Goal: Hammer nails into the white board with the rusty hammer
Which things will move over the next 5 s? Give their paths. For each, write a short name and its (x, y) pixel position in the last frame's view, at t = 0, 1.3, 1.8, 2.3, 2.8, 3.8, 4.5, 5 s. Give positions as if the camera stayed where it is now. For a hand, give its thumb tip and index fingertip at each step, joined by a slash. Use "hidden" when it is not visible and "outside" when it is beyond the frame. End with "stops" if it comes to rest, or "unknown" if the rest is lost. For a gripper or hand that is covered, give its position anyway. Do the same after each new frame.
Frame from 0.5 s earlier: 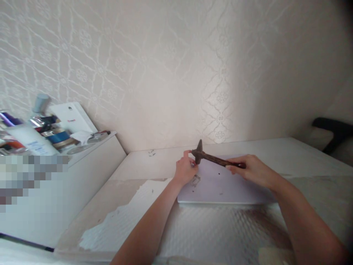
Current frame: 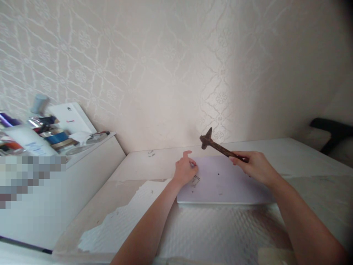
rusty hammer: (221, 149) (234, 145) (234, 146) (232, 146) (232, 146) (228, 146) (223, 154) (219, 157)
small metal nail: hidden hidden hidden hidden (151, 156) (202, 163) stops
left hand: (195, 168)/(192, 153) (150, 163)/(150, 160) (151, 163)/(152, 161) (150, 158)/(149, 158) (152, 157)/(152, 158) (200, 165)/(203, 164) (199, 166)/(200, 159) (200, 166)/(199, 158)
right hand: (231, 158)/(227, 155) (241, 154)/(242, 150) (240, 154)/(242, 151) (240, 155)/(241, 152) (239, 156)/(240, 152) (237, 155)/(236, 153) (235, 163)/(231, 162) (231, 165)/(226, 167)

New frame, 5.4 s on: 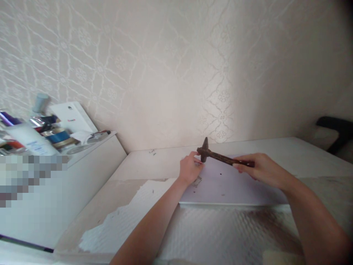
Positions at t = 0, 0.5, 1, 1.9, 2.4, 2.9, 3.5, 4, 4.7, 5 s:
right hand: (234, 166)/(231, 169) (234, 165)/(229, 166) (234, 166)/(229, 166) (234, 165)/(230, 167) (234, 165)/(230, 166) (234, 165)/(230, 167) (234, 165)/(230, 167) (234, 166)/(230, 167) (235, 164)/(229, 162) (235, 164)/(230, 162)

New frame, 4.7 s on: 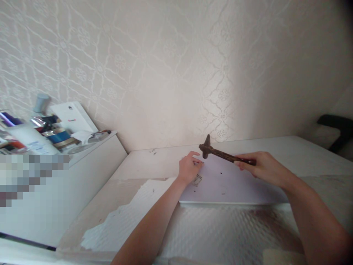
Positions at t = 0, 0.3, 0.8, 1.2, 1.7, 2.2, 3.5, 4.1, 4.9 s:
rusty hammer: (223, 155) (224, 155) (224, 153) (224, 153) (224, 153) (224, 154) (223, 153) (218, 156) (216, 159)
small metal nail: hidden hidden (198, 158) (199, 158) (199, 159) (198, 161) (197, 163) stops
left hand: (202, 165)/(201, 156) (202, 165)/(201, 158) (200, 159)/(200, 158) (199, 157)/(200, 158) (201, 158)/(201, 159) (197, 163)/(201, 160) (197, 165)/(199, 160) (196, 166)/(194, 155) (196, 166)/(194, 155)
right hand: (235, 163)/(230, 161) (235, 163)/(230, 162) (236, 162)/(230, 160) (236, 161)/(231, 160) (237, 161)/(231, 160) (237, 161)/(231, 161) (236, 161)/(232, 163) (232, 164)/(226, 165) (228, 165)/(224, 168)

